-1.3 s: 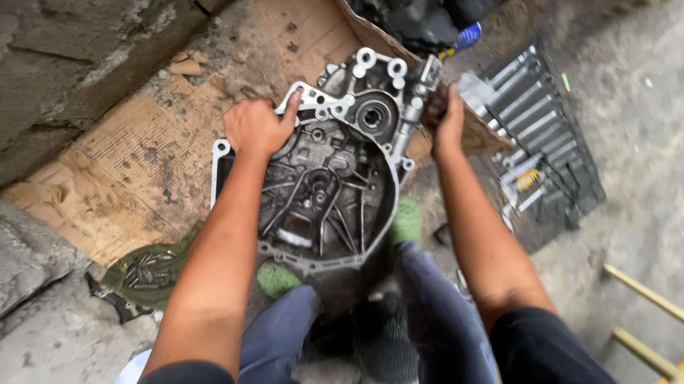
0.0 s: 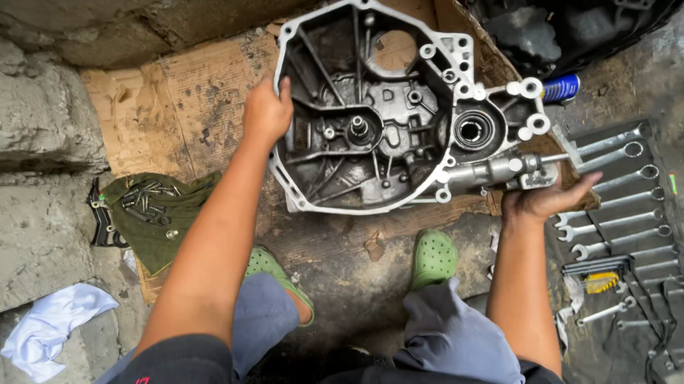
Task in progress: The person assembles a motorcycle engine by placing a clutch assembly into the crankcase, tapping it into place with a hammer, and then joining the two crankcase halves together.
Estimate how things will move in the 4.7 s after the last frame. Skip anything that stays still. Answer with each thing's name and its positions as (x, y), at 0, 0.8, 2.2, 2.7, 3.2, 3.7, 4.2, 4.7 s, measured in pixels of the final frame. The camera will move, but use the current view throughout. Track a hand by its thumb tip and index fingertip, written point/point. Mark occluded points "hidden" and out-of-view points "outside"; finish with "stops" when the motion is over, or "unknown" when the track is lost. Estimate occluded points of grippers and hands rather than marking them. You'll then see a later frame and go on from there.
silver metal crankcase housing: (401, 119) (395, 115) (343, 81) (330, 74) (318, 130) (319, 125) (342, 152) (383, 150)
left hand: (285, 81)/(277, 79) (275, 106)/(273, 113) (288, 138)/(263, 128) (333, 165)/(319, 168) (370, 213)/(347, 208) (329, 204)/(301, 198) (318, 209)/(297, 187) (320, 161)/(309, 121)
right hand: (599, 163)/(552, 128) (620, 86)/(571, 108) outside outside outside (399, 43)/(422, 53) (444, 168)/(449, 165) (447, 235)/(446, 237)

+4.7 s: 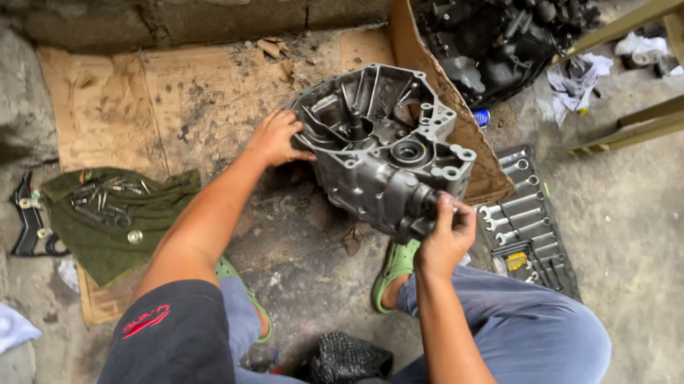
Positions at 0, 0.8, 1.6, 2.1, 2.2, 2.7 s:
silver metal crankcase housing: (379, 149) (382, 131) (332, 115) (311, 133) (312, 131) (319, 134)
left hand: (312, 162)/(300, 128) (350, 183)/(313, 168) (311, 185)/(284, 194) (293, 201)/(278, 207) (293, 201)/(280, 206) (272, 157)/(243, 150)
right hand: (441, 208)/(439, 211) (483, 121)/(489, 129) (353, 41)/(360, 42) (300, 55)/(312, 49) (299, 56)/(311, 50) (303, 45)/(316, 36)

